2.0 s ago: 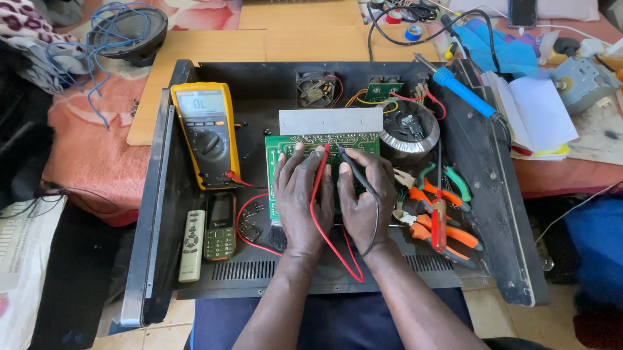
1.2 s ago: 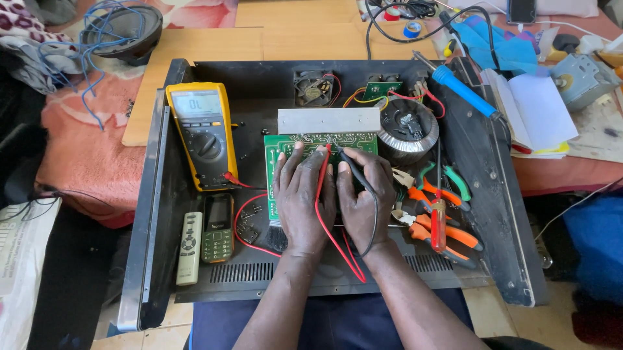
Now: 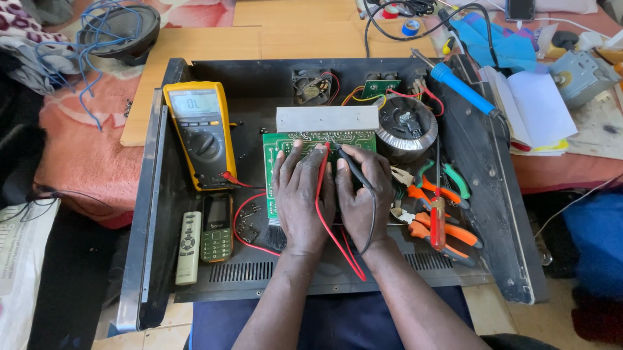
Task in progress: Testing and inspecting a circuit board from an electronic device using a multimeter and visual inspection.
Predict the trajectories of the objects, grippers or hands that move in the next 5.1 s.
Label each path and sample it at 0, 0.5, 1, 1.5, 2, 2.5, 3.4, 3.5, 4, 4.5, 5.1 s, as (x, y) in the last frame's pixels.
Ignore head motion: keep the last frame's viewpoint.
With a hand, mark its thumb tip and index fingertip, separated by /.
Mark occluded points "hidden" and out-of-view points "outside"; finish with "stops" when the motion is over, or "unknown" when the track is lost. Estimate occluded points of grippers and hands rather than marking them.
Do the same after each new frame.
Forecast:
red multimeter probe: (323, 161) (324, 161) (324, 161) (324, 161) (324, 161) (322, 163) (322, 163) (322, 163) (315, 162) stops
black multimeter probe: (350, 163) (354, 164) (354, 163) (354, 164) (354, 164) (365, 165) (366, 166) (366, 166) (375, 165) (382, 172) (392, 171)
left hand: (330, 165)/(326, 151) (329, 166)/(327, 152) (329, 165)/(327, 151) (330, 164)/(327, 150) (329, 164)/(327, 151) (327, 166)/(325, 152) (327, 165)/(324, 153) (328, 165)/(324, 152) (321, 165)/(316, 151) stops
right hand: (342, 160)/(345, 147) (345, 159)/(348, 146) (345, 160)/(347, 147) (345, 159)/(347, 146) (345, 159)/(347, 146) (356, 159)/(357, 138) (356, 161)/(358, 141) (355, 161)/(357, 141) (364, 157)/(366, 135) (369, 157)/(376, 136) (383, 156)/(385, 136)

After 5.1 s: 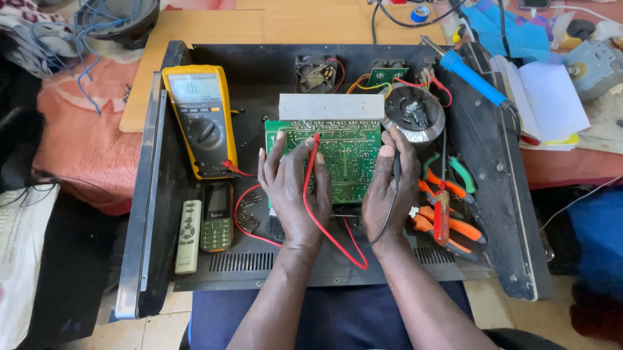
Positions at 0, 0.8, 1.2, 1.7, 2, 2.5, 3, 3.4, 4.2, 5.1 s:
red multimeter probe: (312, 154) (311, 148) (315, 138) (307, 134) (298, 142) (289, 144) (292, 149) (321, 152) (339, 163) (346, 167)
black multimeter probe: (396, 162) (369, 135) (362, 144) (374, 141) (377, 146) (374, 148) (368, 158) (388, 157) (387, 164) (391, 165)
green circuit board with heatsink: (326, 151) (325, 149) (325, 149) (324, 146) (327, 148) (328, 149) (330, 154) (349, 155) (351, 162) (354, 165)
left hand: (320, 158)/(316, 145) (320, 148)/(313, 139) (327, 134)/(317, 128) (314, 129)/(312, 126) (306, 140)/(303, 131) (296, 150)/(290, 135) (299, 155)/(292, 141) (326, 156)/(324, 145) (351, 162)/(346, 150) (358, 169)/(353, 154)
right hand: (387, 147)/(391, 126) (359, 129)/(364, 110) (351, 138)/(353, 128) (366, 137)/(368, 126) (371, 143)/(374, 133) (367, 149)/(371, 137) (361, 161)/(366, 146) (380, 157)/(385, 144) (381, 160)/(384, 152) (384, 162)/(390, 152)

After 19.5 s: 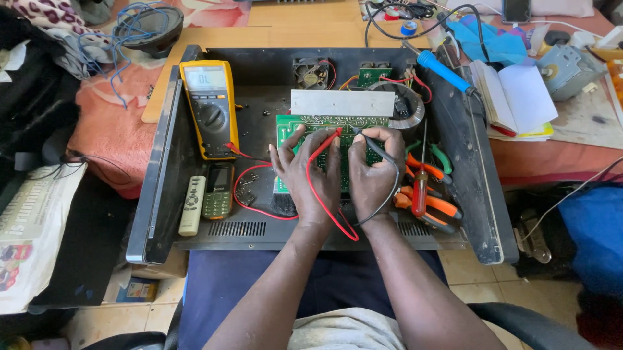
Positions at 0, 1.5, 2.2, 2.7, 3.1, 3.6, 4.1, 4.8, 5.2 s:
red multimeter probe: (329, 140) (328, 140) (325, 132) (323, 132) (322, 127) (324, 119) (318, 115) stops
left hand: (339, 140)/(335, 133) (338, 139)/(335, 132) (336, 133)/(333, 127) (335, 133)/(332, 127) (332, 131)/(328, 126) (335, 128)/(334, 122) stops

